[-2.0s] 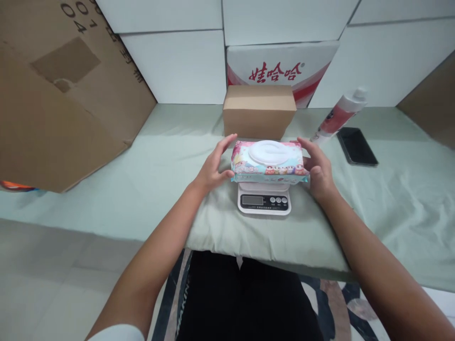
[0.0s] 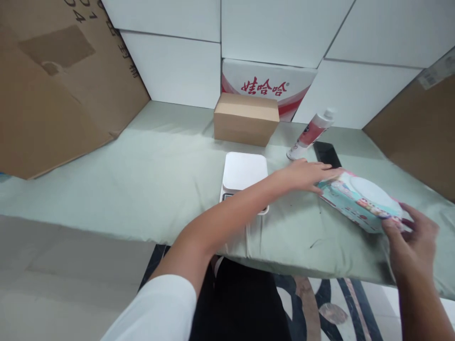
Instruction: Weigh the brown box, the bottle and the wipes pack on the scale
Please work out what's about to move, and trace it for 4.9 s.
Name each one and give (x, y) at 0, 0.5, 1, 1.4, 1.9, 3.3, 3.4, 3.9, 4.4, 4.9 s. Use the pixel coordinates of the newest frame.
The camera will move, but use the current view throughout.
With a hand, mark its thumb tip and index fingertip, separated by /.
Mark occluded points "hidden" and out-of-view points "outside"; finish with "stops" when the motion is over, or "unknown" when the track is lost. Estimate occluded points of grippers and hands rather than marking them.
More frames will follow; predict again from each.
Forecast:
white bottle with pink label: (311, 134) (311, 134) (304, 128) (264, 143) (326, 134) stops
small brown cardboard box: (246, 119) (246, 119) (246, 119) (246, 119) (246, 119) (246, 119) (246, 119) (249, 119) (267, 123) (261, 143)
left hand: (321, 188)/(343, 169) (220, 148)/(221, 151) (222, 153)/(222, 155) (221, 154)/(222, 155) (221, 154)/(222, 155) (219, 148)/(210, 122) (220, 149)/(210, 122) (222, 150)/(217, 124) (219, 141)/(223, 122) (208, 178)/(215, 166)
right hand: (375, 218)/(398, 204) (297, 145)/(321, 137) (272, 144)/(283, 141) (241, 166)/(249, 155) (274, 152)/(279, 131) (310, 142)/(342, 133) (307, 140)/(328, 125) (271, 130)/(269, 126) (291, 147)/(305, 122) (287, 165)/(303, 140)

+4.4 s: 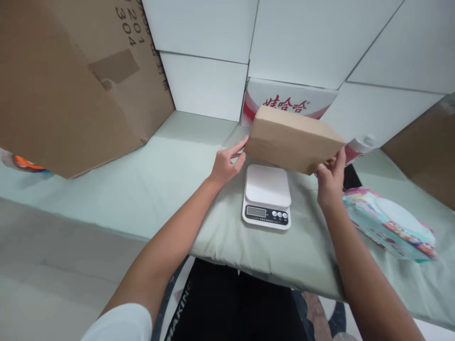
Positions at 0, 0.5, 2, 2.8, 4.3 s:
small brown cardboard box: (293, 141) (287, 160) (280, 166) (280, 166) (289, 127)
left hand: (244, 154)/(249, 137) (234, 190)/(239, 178) (216, 181)/(219, 181) (218, 184)/(219, 185) (245, 155)/(241, 136)
right hand: (314, 165)/(329, 142) (310, 183)/(328, 160) (304, 178)/(303, 180) (304, 180)/(309, 187) (323, 158)/(332, 142)

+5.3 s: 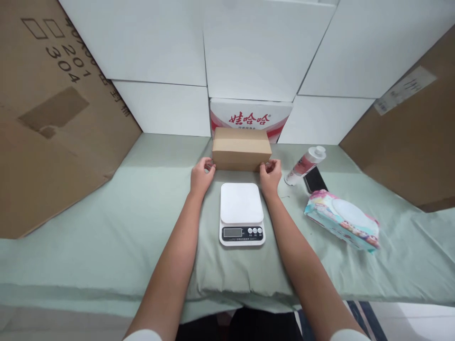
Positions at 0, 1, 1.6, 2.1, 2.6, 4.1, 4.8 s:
white bottle with pink label: (305, 165) (284, 169) (247, 185) (248, 185) (248, 183) (298, 165) (298, 165)
left hand: (214, 166)/(213, 161) (214, 166)/(213, 162) (214, 167)/(214, 162) (211, 165)/(212, 163) (212, 165)/(212, 165) (258, 178)/(252, 163) (324, 233)/(319, 188)
right hand: (262, 163)/(268, 163) (262, 185)/(266, 177) (238, 205)/(240, 194) (283, 176)/(280, 178) (240, 204)/(244, 196) (358, 231)/(385, 218) (345, 240)/(369, 216)

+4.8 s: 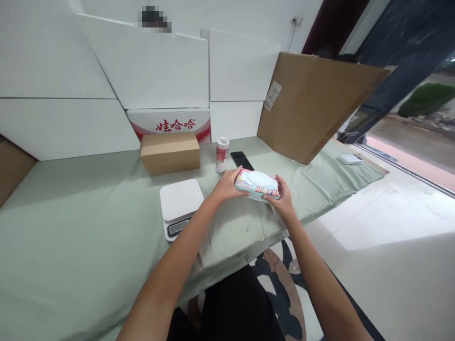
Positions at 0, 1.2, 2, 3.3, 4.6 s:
pastel wet wipes pack: (257, 185) (175, 189) (176, 190) (193, 190) (256, 184)
left hand: (250, 196)/(241, 166) (174, 208)/(155, 176) (167, 212)/(155, 176) (189, 215)/(174, 180) (252, 292)/(252, 296)
right hand: (260, 195)/(273, 175) (187, 199)/(191, 172) (200, 189)/(193, 172) (204, 202)/(204, 171) (216, 162)/(223, 154)

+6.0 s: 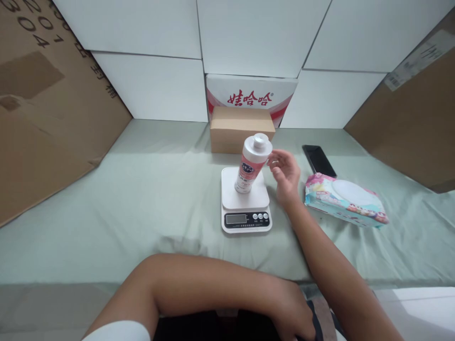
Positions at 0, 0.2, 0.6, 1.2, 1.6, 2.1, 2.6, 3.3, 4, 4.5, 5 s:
white bottle with pink label: (251, 164) (251, 164) (254, 162) (305, 147) (307, 145) stops
small brown cardboard box: (241, 129) (241, 129) (241, 129) (241, 129) (241, 129) (241, 129) (246, 128) (254, 167) stops
left hand: (297, 295)/(298, 297) (300, 321)/(297, 320) outside/(286, 333) outside/(289, 334) outside (217, 119)/(218, 123) (216, 132)/(218, 125) (203, 200)/(203, 177) (181, 182)/(184, 165) (197, 193)/(201, 179) (197, 192)/(200, 176)
right hand: (274, 167)/(272, 152) (251, 179)/(251, 163) (245, 179)/(249, 169) (287, 156)/(298, 153) (291, 156)/(320, 146) (274, 155)/(281, 140) (268, 143)/(277, 126) (289, 197)/(309, 171) (306, 191)/(310, 166) (298, 191)/(297, 164) (298, 192)/(299, 163)

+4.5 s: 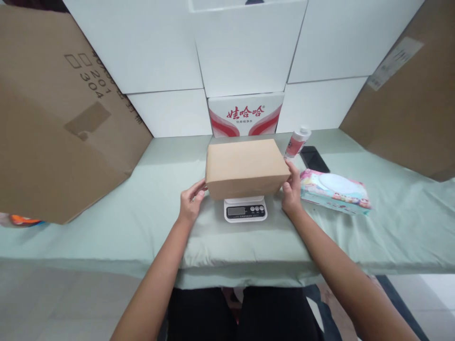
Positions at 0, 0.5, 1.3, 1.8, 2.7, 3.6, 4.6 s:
white bottle with pink label: (296, 144) (296, 144) (296, 144) (296, 144) (296, 144) (296, 144) (286, 142)
small brown cardboard box: (246, 169) (246, 168) (245, 169) (244, 163) (238, 143) (236, 139) (236, 139)
left hand: (203, 190)/(207, 180) (203, 189)/(205, 177) (205, 190)/(206, 179) (212, 183)/(210, 172) (217, 154)/(216, 149) (214, 156)/(214, 155) (212, 157)/(211, 162)

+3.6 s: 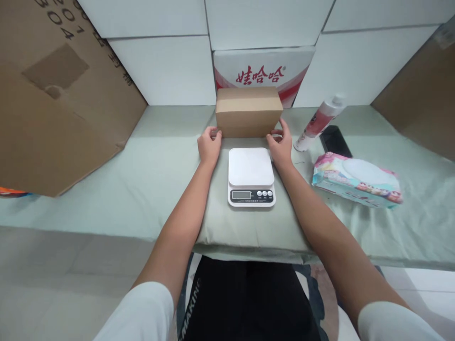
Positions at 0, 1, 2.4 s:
white bottle with pink label: (320, 121) (310, 119) (256, 139)
right hand: (267, 135)/(278, 119) (283, 136)/(295, 129) (252, 159)/(254, 140)

